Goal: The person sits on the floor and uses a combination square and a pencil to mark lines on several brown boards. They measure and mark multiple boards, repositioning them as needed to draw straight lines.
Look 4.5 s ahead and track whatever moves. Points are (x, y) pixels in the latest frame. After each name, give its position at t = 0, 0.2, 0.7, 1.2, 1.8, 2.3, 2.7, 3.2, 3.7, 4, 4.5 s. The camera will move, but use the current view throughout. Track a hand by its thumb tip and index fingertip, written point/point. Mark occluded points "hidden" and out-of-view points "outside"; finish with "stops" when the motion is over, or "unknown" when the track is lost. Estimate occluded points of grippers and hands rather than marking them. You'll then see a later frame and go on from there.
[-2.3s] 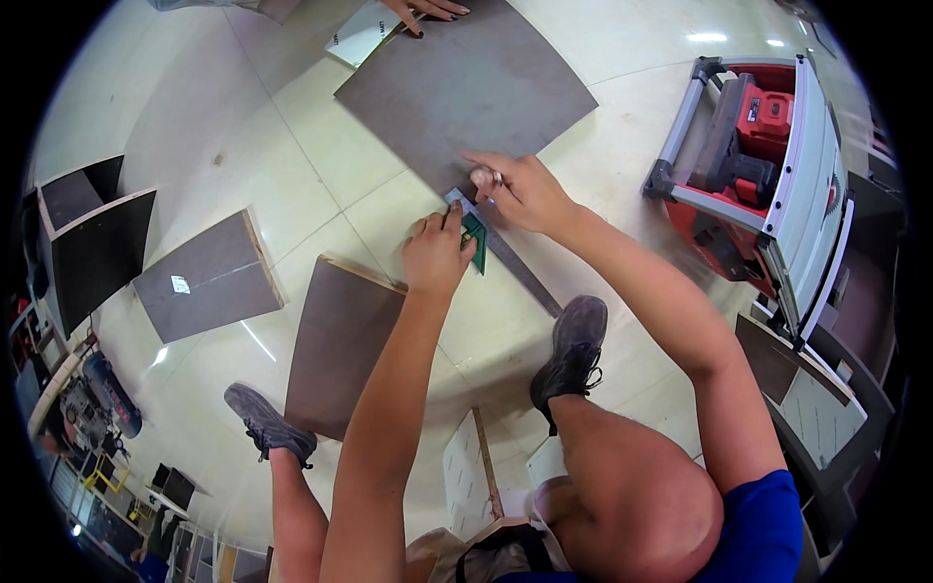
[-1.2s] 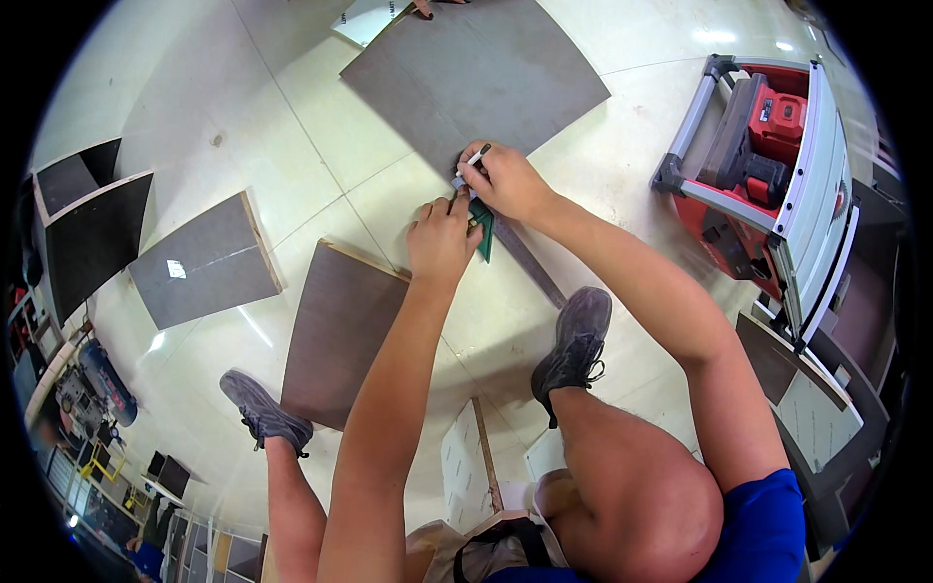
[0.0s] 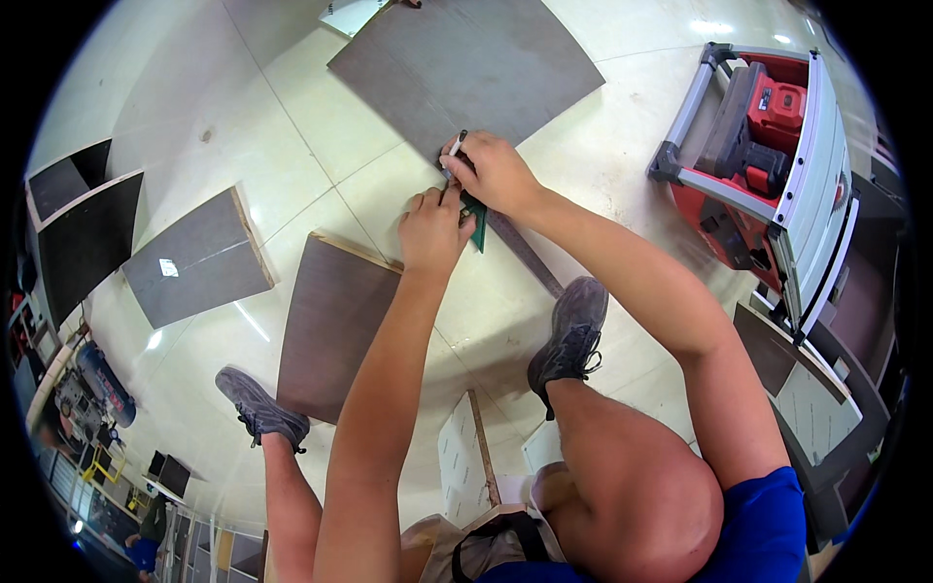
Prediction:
green combination square: (483, 216) (483, 215) (485, 216) (482, 216) (256, 230) (220, 217) stops
white marking pen: (455, 149) (462, 141) (453, 144) (480, 129) (557, 213) (467, 146) (537, 215) (540, 163) (535, 165) hidden hidden
wide brown board: (466, 67) (466, 67) (466, 67) (466, 67) (466, 67) (466, 62) (492, 148) (481, 145) (478, 146) hidden hidden
narrow brown board: (335, 328) (335, 328) (335, 328) (335, 328) (335, 328) (335, 328) (344, 327) (418, 335) stops
left hand: (467, 219)/(456, 185) (467, 220)/(455, 186) (467, 219)/(455, 186) (467, 218)/(452, 189) (258, 257)/(244, 259) (243, 250)/(223, 258) (390, 342)/(341, 308) (468, 335)/(413, 305) (471, 331)/(413, 301) unknown
right hand: (447, 162)/(455, 155) (450, 159)/(457, 153) (447, 156)/(459, 153) (469, 141)/(477, 139) (553, 218)/(543, 202) (473, 186)/(460, 166) (530, 242)/(520, 217) (513, 217)/(523, 154) (509, 217)/(521, 154) unknown

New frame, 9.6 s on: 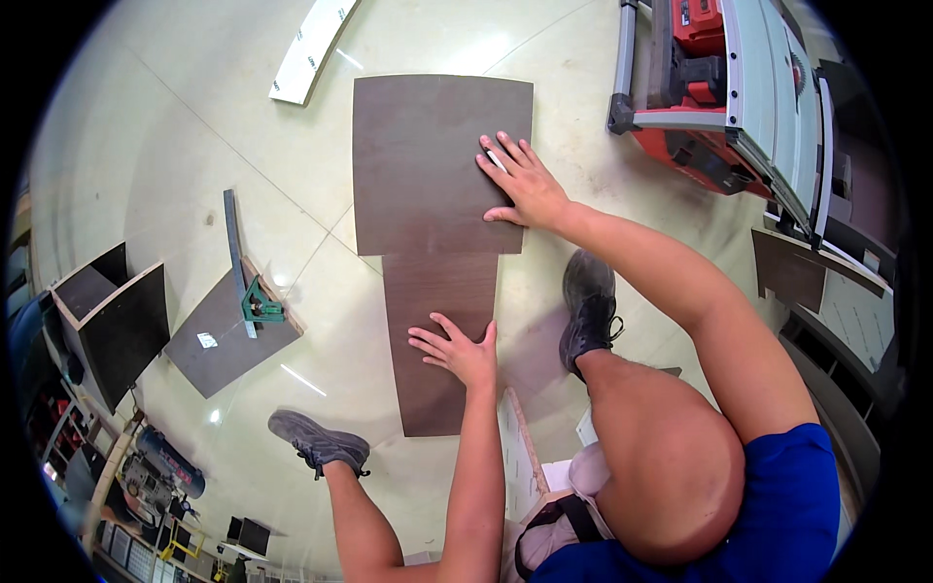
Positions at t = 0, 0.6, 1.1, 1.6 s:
white marking pen: hidden hidden (502, 152) (546, 218)

